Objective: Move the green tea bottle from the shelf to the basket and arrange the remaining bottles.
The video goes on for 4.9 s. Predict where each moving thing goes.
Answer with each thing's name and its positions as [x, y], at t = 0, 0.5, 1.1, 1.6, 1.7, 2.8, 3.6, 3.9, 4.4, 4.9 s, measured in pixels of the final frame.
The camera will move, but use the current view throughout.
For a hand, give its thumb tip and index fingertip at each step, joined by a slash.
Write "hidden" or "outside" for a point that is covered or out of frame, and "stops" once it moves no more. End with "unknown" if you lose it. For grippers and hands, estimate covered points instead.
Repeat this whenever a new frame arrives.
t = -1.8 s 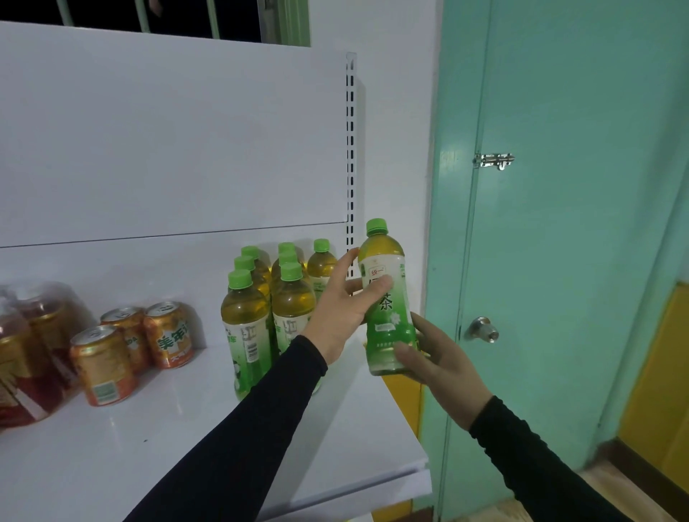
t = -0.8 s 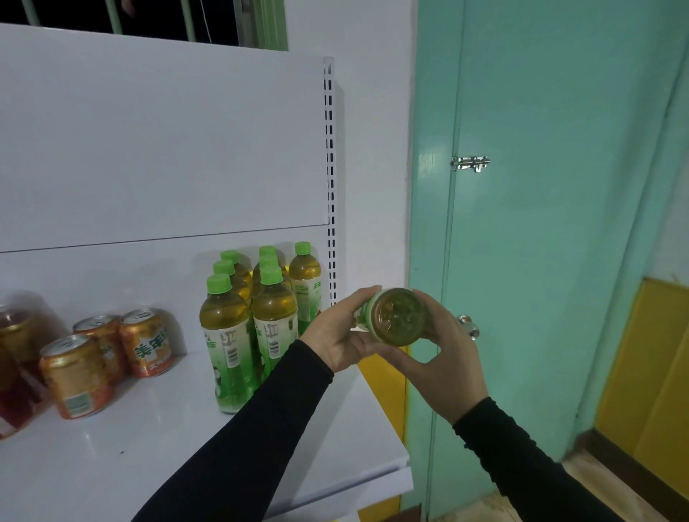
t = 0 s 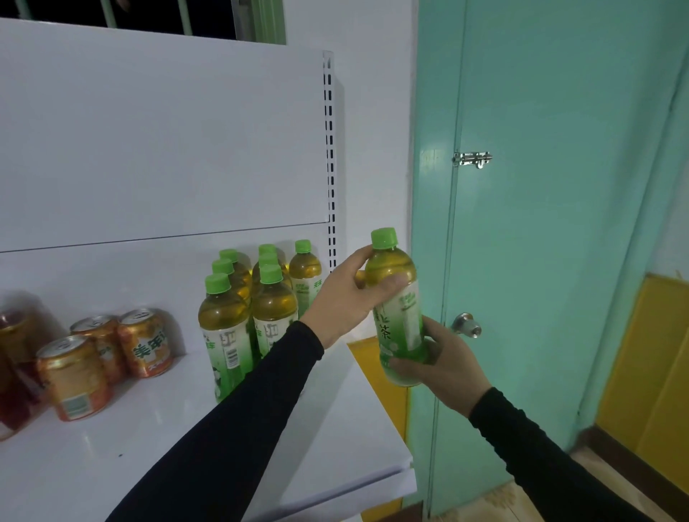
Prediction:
green tea bottle with green cap: [394, 307] [392, 305] [353, 306] [320, 301] [315, 301] [289, 295] stops
green tea bottle with green cap: [238, 270] [238, 270] [238, 270] [238, 270] [238, 270] [238, 270] [228, 265] [214, 256] [165, 163] [138, 189]
left hand: [409, 276]/[394, 248] [388, 321]/[387, 268] [363, 251]/[358, 240] [326, 257]/[322, 246] [321, 259]/[317, 248] [271, 232]/[270, 224] [241, 261]/[234, 260] [227, 224]/[222, 214] [162, 91]/[156, 73] [135, 88]/[129, 95]
right hand: [388, 364]/[395, 325] [390, 345]/[410, 306] [343, 358]/[355, 321] [311, 396]/[338, 356] [313, 404]/[330, 363] [310, 382]/[322, 349] [262, 241]/[265, 228] [248, 228]/[252, 223] [185, 197]/[211, 169] [152, 227]/[178, 198]

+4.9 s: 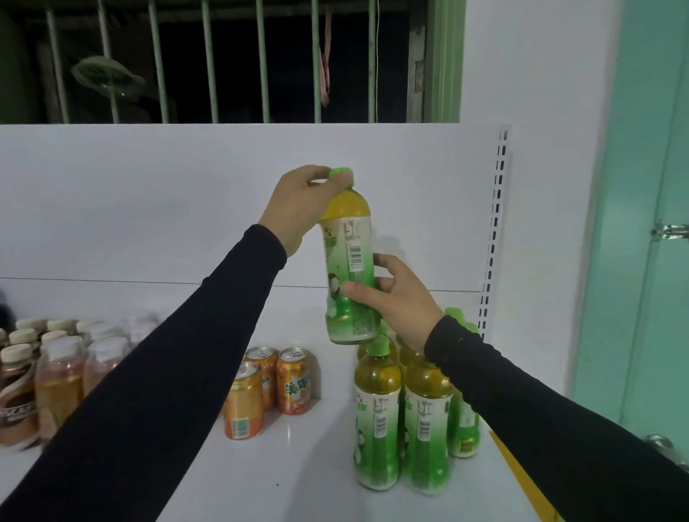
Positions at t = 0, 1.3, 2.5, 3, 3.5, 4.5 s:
green tea bottle with green cap: [349, 258] [376, 325] [381, 332] [376, 325] [376, 330] [361, 321]
left hand: [351, 172]/[338, 175] [374, 281]/[358, 267] [376, 293]/[368, 278] [390, 292]/[354, 271] [378, 291]/[343, 276] [368, 303]/[343, 284]
right hand: [342, 288]/[359, 260] [382, 355]/[389, 338] [394, 359]/[369, 352] [380, 373]/[379, 348] [375, 372]/[378, 347] [383, 356]/[387, 310]

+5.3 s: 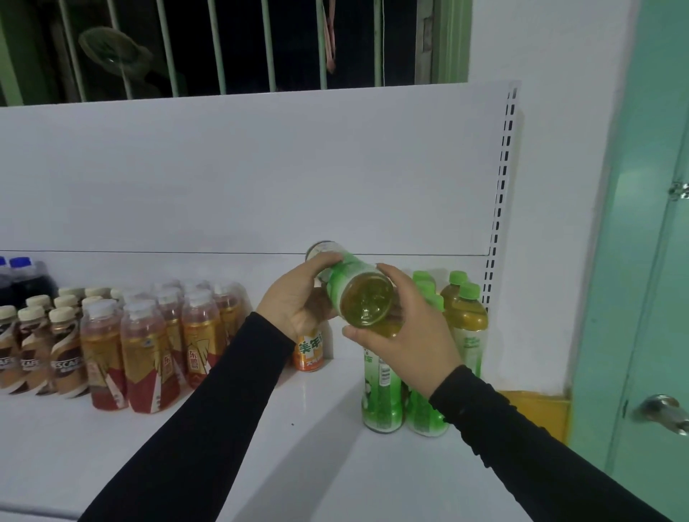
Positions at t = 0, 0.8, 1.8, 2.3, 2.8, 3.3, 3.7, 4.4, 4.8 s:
green tea bottle with green cap: [350, 284] [322, 321] [312, 293] [333, 231] [366, 280] [386, 278] stops
green tea bottle with green cap: [414, 286] [414, 286] [414, 286] [414, 286] [414, 286] [414, 286] [414, 286] [421, 281] [420, 264]
left hand: [348, 260]/[344, 268] [331, 329]/[328, 277] [326, 220]/[329, 205] [349, 178]/[346, 167] [378, 243]/[373, 232] [399, 285]/[393, 274] [391, 285]/[391, 274] [424, 278]/[424, 271] [429, 232]/[421, 218]
right hand: [340, 332]/[373, 266] [313, 364]/[327, 317] [301, 326]/[312, 297] [386, 260]/[395, 235] [407, 288]/[411, 273] [410, 290]/[415, 275] [412, 290]/[413, 274] [441, 291]/[438, 274] [450, 288]/[455, 267]

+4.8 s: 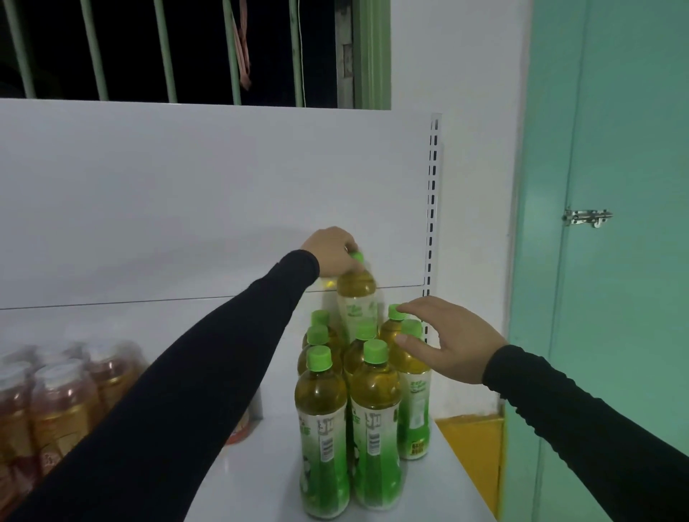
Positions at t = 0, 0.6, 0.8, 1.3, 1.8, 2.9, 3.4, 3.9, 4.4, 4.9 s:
green tea bottle with green cap: [358, 305] [359, 216] [386, 237] [433, 325] [424, 401] [424, 420] [422, 430] [426, 412] [415, 406] [432, 394]
left hand: [365, 265]/[354, 250] [338, 145]/[333, 134] [356, 157]/[352, 151] [407, 245]/[403, 228] [422, 350]/[398, 317] [429, 387]/[387, 346] [415, 378]/[397, 348] [414, 360]/[390, 336] [410, 362]/[374, 338] [407, 349]/[380, 330]
right hand: [395, 332]/[395, 305] [397, 293]/[412, 263] [390, 300]/[424, 249] [433, 384]/[450, 339] [453, 436]/[420, 413] [431, 486]/[437, 440] [472, 477]/[423, 449] [447, 462]/[429, 430] [426, 485]/[419, 427] [457, 446]/[426, 419]

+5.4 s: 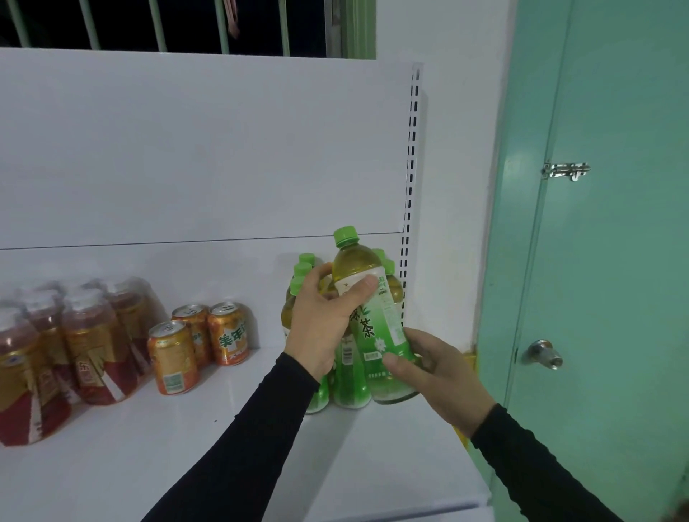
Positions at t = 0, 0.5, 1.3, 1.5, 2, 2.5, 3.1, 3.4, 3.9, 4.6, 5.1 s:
green tea bottle with green cap: [371, 316] [390, 294] [403, 246] [413, 243] [417, 257] [431, 286] [446, 319] [446, 318] [421, 295] [327, 168] [333, 224]
left hand: [375, 277]/[344, 262] [390, 276]/[366, 244] [387, 219]/[380, 229] [392, 217]/[386, 233] [398, 229]/[391, 238] [445, 275]/[416, 217] [445, 331]/[439, 285] [445, 329]/[437, 283] [409, 228]/[407, 206] [329, 107]/[321, 96] [344, 184]/[341, 173]
right hand: [382, 355]/[377, 335] [406, 331]/[389, 320] [385, 305]/[426, 222] [392, 288]/[430, 210] [398, 304]/[430, 233] [408, 328]/[413, 291] [425, 346]/[442, 302] [425, 348]/[442, 302] [404, 339]/[415, 302] [369, 257]/[384, 229] [354, 267]/[372, 244]

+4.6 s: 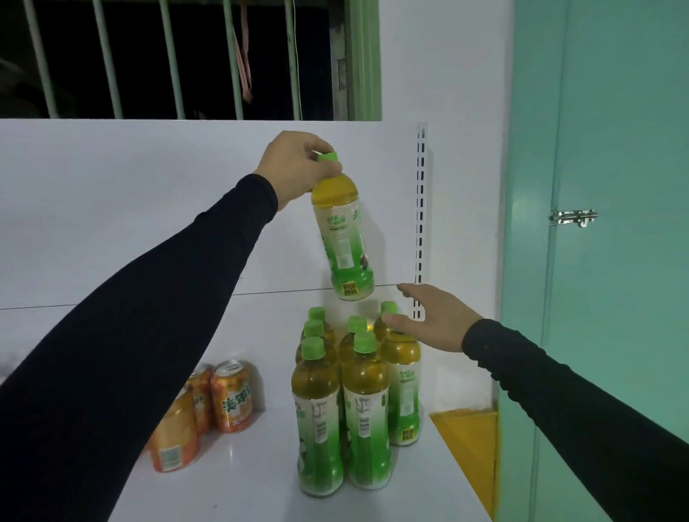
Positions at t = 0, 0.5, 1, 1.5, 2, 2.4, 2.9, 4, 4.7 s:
green tea bottle with green cap: [341, 228] [346, 281] [350, 313] [353, 315] [353, 320] stops
green tea bottle with green cap: [385, 322] [385, 322] [385, 322] [385, 322] [385, 322] [386, 324] [417, 295] [452, 357] [440, 388]
left hand: [341, 168]/[333, 157] [355, 238]/[351, 227] [361, 304]/[358, 291] [357, 313]/[362, 304] [385, 304]/[383, 288] [391, 313]/[394, 304] [418, 251]/[415, 237] [445, 297]/[430, 280] [439, 350]/[403, 319]
right hand: [384, 315]/[397, 283] [367, 323]/[383, 296] [363, 327]/[384, 306] [368, 329]/[383, 302] [398, 313]/[405, 291] [425, 334]/[430, 309] [448, 332]/[456, 310] [465, 393]/[445, 376] [444, 456]/[451, 400]

